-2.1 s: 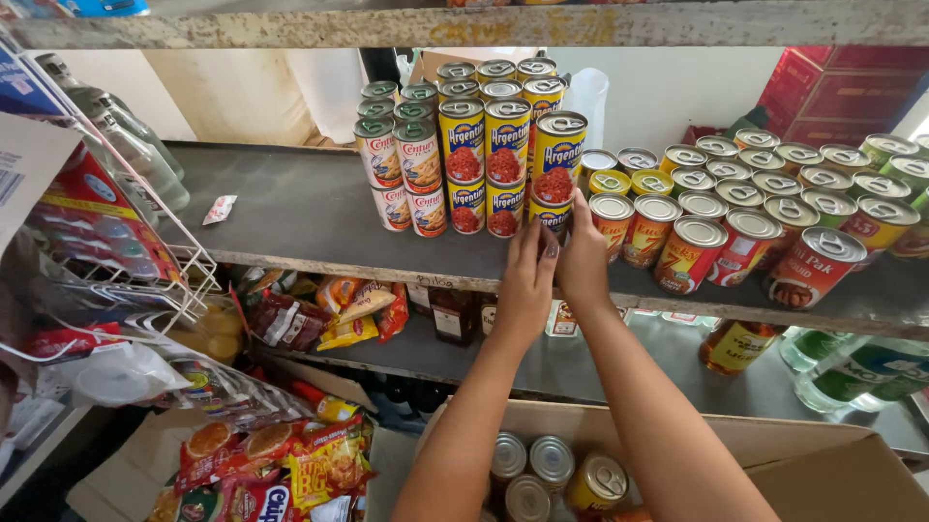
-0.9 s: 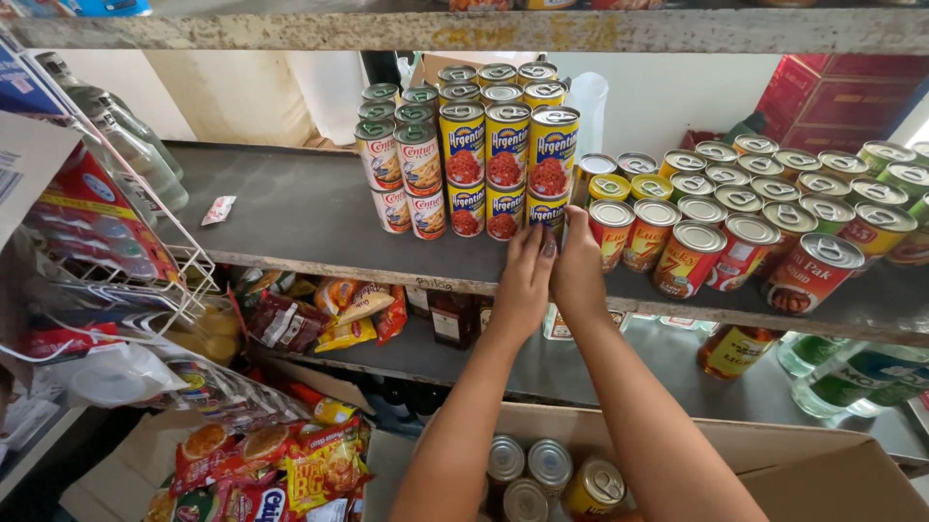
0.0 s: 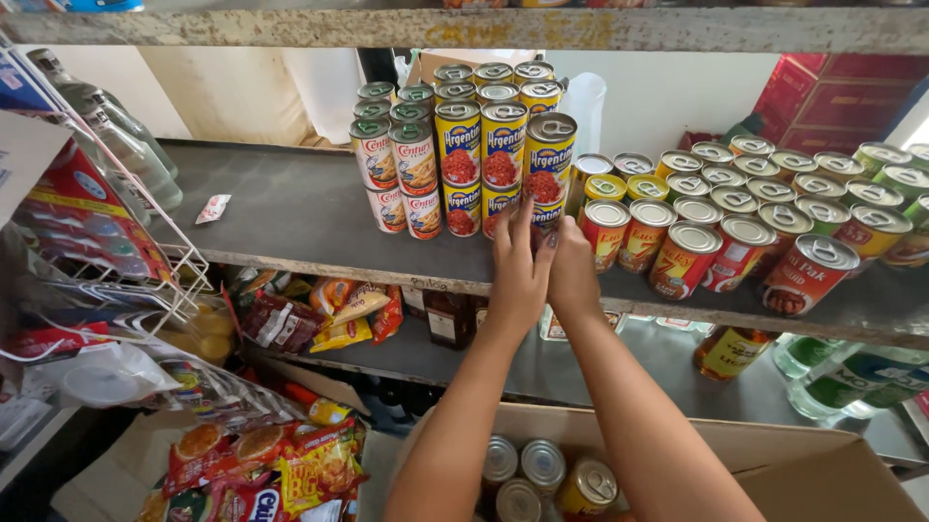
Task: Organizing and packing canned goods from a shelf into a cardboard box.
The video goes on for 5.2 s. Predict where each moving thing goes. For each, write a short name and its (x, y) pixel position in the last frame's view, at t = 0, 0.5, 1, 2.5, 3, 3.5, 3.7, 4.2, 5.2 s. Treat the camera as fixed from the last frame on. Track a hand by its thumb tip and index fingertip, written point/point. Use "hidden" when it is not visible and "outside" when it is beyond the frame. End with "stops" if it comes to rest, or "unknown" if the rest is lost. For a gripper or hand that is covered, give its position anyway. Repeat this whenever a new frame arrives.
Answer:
left hand: (552, 239)/(528, 198) (555, 194)/(519, 175) (557, 191)/(520, 177) (550, 202)/(517, 195) (529, 208)/(516, 189) (529, 219)/(515, 194) (538, 232)/(533, 219) (540, 231)/(538, 218) (533, 224)/(525, 207)
right hand: (543, 230)/(551, 229) (531, 241)/(551, 231) (527, 240)/(549, 231) (526, 240)/(548, 222) (527, 234)/(567, 189) (534, 221)/(559, 209) (529, 229)/(548, 233) (534, 235)/(542, 227) (530, 236)/(557, 195)

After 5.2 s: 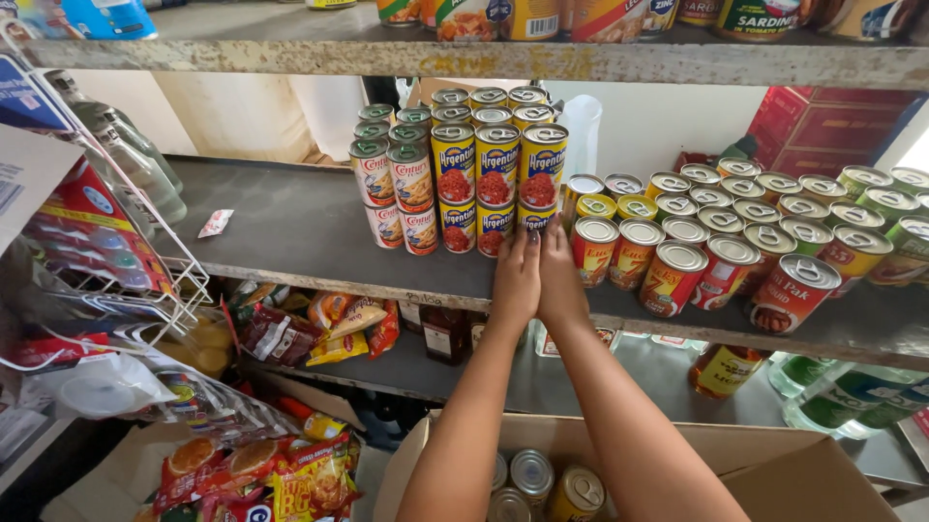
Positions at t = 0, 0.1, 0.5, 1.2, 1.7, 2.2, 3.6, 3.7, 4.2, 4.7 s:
stack of two yellow Argentina corned beef cans: (540, 183) (539, 183) (534, 180) (538, 182) (537, 179) (540, 207) hidden hidden hidden hidden
left hand: (533, 240)/(526, 223) (534, 238)/(525, 220) (533, 235)/(520, 218) (533, 234)/(515, 205) (537, 237)/(518, 204) (530, 375)/(508, 345) (681, 506)/(686, 477) outside outside/(628, 518) outside
right hand: (530, 252)/(557, 213) (529, 257)/(558, 213) (508, 267)/(551, 209) (522, 243)/(569, 201) (520, 244)/(558, 199) (554, 283)/(557, 239) outside outside outside outside

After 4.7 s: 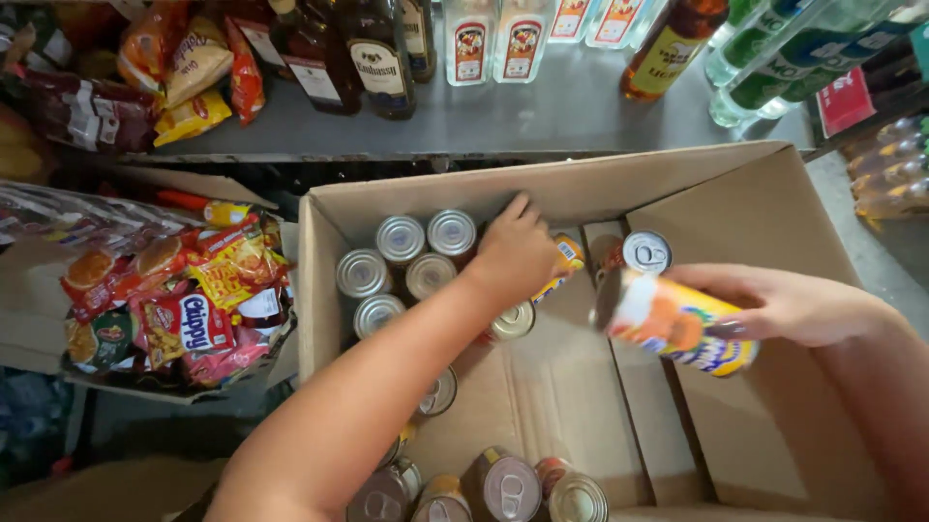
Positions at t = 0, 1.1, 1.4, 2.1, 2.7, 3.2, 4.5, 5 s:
yellow Argentina tocino can: (676, 323) (775, 205) (757, 203) (717, 238) (803, 231) (817, 237) (824, 244) (833, 254)
yellow Argentina meat loaf can: (559, 265) (596, 224) (593, 202) (600, 226) (607, 277) (623, 296) (619, 302) (622, 318)
left hand: (567, 280)/(540, 261) (578, 220)/(577, 228) (579, 213)/(579, 186) (610, 210)/(602, 179) (644, 263)/(638, 225) (672, 317)/(663, 251) (669, 308)/(672, 256) (666, 252)/(664, 266)
right hand: (704, 339)/(654, 295) (792, 239)/(701, 205) (748, 238)/(738, 177) (671, 250)/(715, 187) (785, 220)/(772, 178) (787, 243)/(787, 190) (797, 243)/(772, 191) (784, 241)/(762, 192)

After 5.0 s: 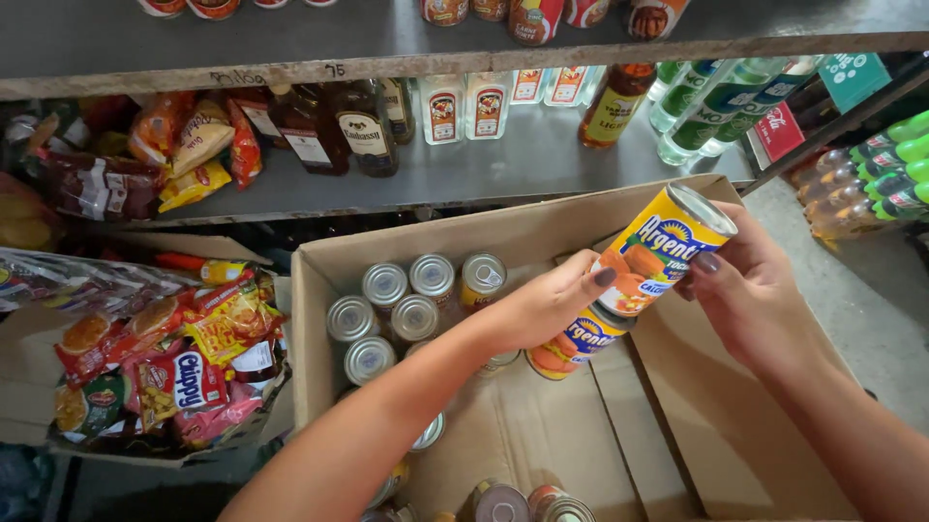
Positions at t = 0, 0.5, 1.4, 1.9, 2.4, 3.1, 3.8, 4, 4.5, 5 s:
yellow Argentina tocino can: (660, 251) (654, 255) (651, 260) (650, 269) (666, 255) outside outside outside outside outside
yellow Argentina meat loaf can: (579, 335) (572, 334) (581, 319) (588, 324) (586, 307) outside outside outside outside outside
left hand: (609, 270)/(615, 284) (589, 238)/(620, 263) (577, 235)/(625, 250) (567, 238)/(597, 231) (575, 223)/(577, 208) outside outside outside outside outside
right hand: (706, 253)/(688, 212) (701, 253)/(681, 212) (619, 340)/(628, 279) (615, 335)/(634, 273) (608, 310)/(636, 265) outside outside outside (280, 14)/outside (262, 32)/outside

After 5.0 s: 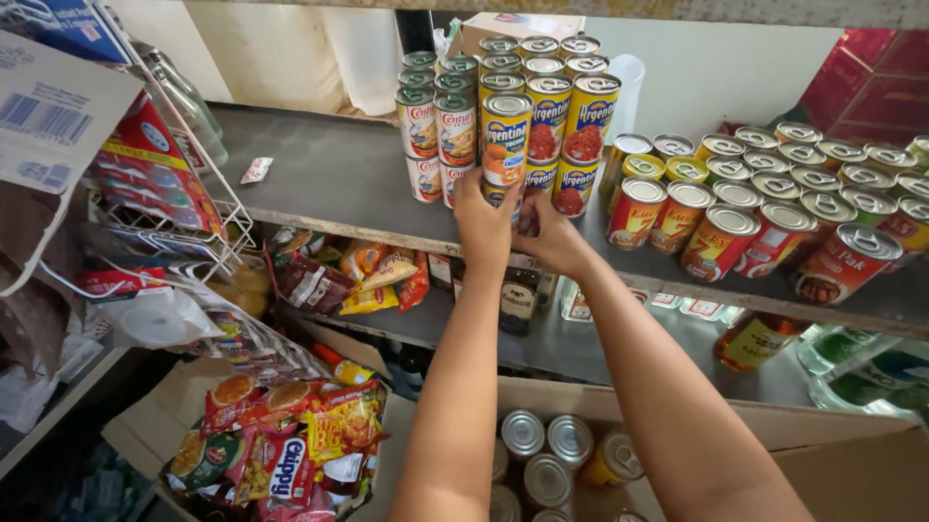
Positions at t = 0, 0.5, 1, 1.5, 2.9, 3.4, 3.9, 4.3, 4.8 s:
yellow Argentina tocino can: (505, 139) (498, 141) (498, 161) (498, 161) hidden hidden hidden hidden hidden
yellow Argentina corned beef can: outside outside outside outside outside outside outside outside (744, 519)
yellow Argentina corned beef can: (613, 460) (613, 460) (613, 460) (613, 460) (624, 459) (625, 459) (619, 471) outside outside
left hand: (519, 185)/(487, 168) (510, 185)/(478, 168) (497, 205)/(451, 178) (633, 321)/(626, 298) (621, 463)/(645, 450) (621, 466)/(641, 453) (605, 490)/(646, 465) outside/(705, 497) outside
right hand: (508, 239)/(524, 211) (505, 252)/(511, 226) (513, 243)/(532, 221) (623, 355)/(635, 318) outside outside outside/(699, 495) outside/(755, 501) outside/(769, 471)

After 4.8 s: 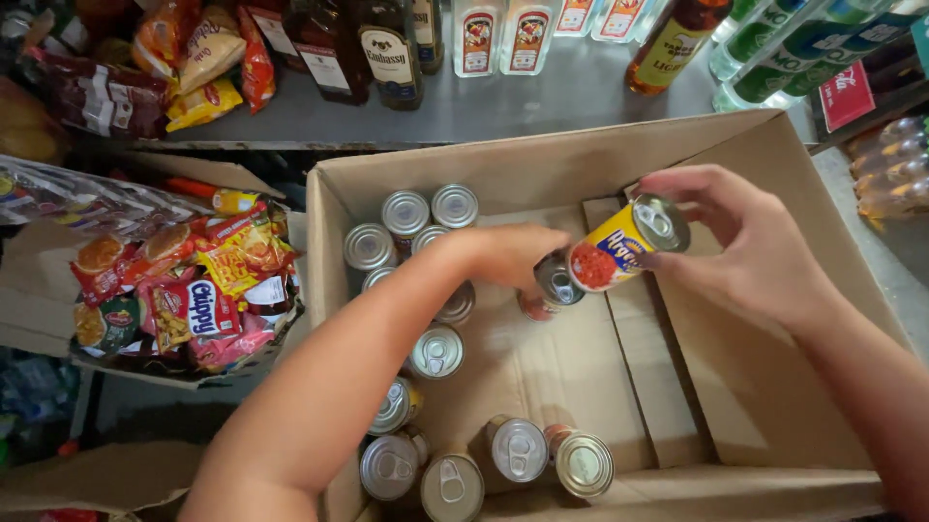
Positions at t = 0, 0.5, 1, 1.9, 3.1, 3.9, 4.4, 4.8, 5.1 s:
yellow Argentina corned beef can: (627, 244) (582, 272) (575, 271) (593, 219) (608, 177) (643, 166) (633, 173) (633, 196) (660, 198)
yellow Argentina corned beef can: (552, 286) (546, 296) (544, 304) (572, 297) (609, 296) (618, 290) (615, 298) (618, 312) (628, 318)
left hand: (538, 318)/(560, 274) (536, 322)/(570, 275) (550, 316)/(583, 270) (590, 248)/(599, 178) (610, 218)/(609, 137) (614, 257)/(632, 156) (601, 258)/(622, 165) (597, 280)/(622, 186) (611, 299)/(634, 188)
right hand: (653, 262)/(650, 183) (600, 304)/(587, 215) (595, 317)/(595, 216) (580, 309)/(569, 262) (624, 255)/(594, 218) (651, 248)/(619, 207) (653, 255)/(613, 213) (651, 271)/(615, 230) (663, 285)/(634, 231)

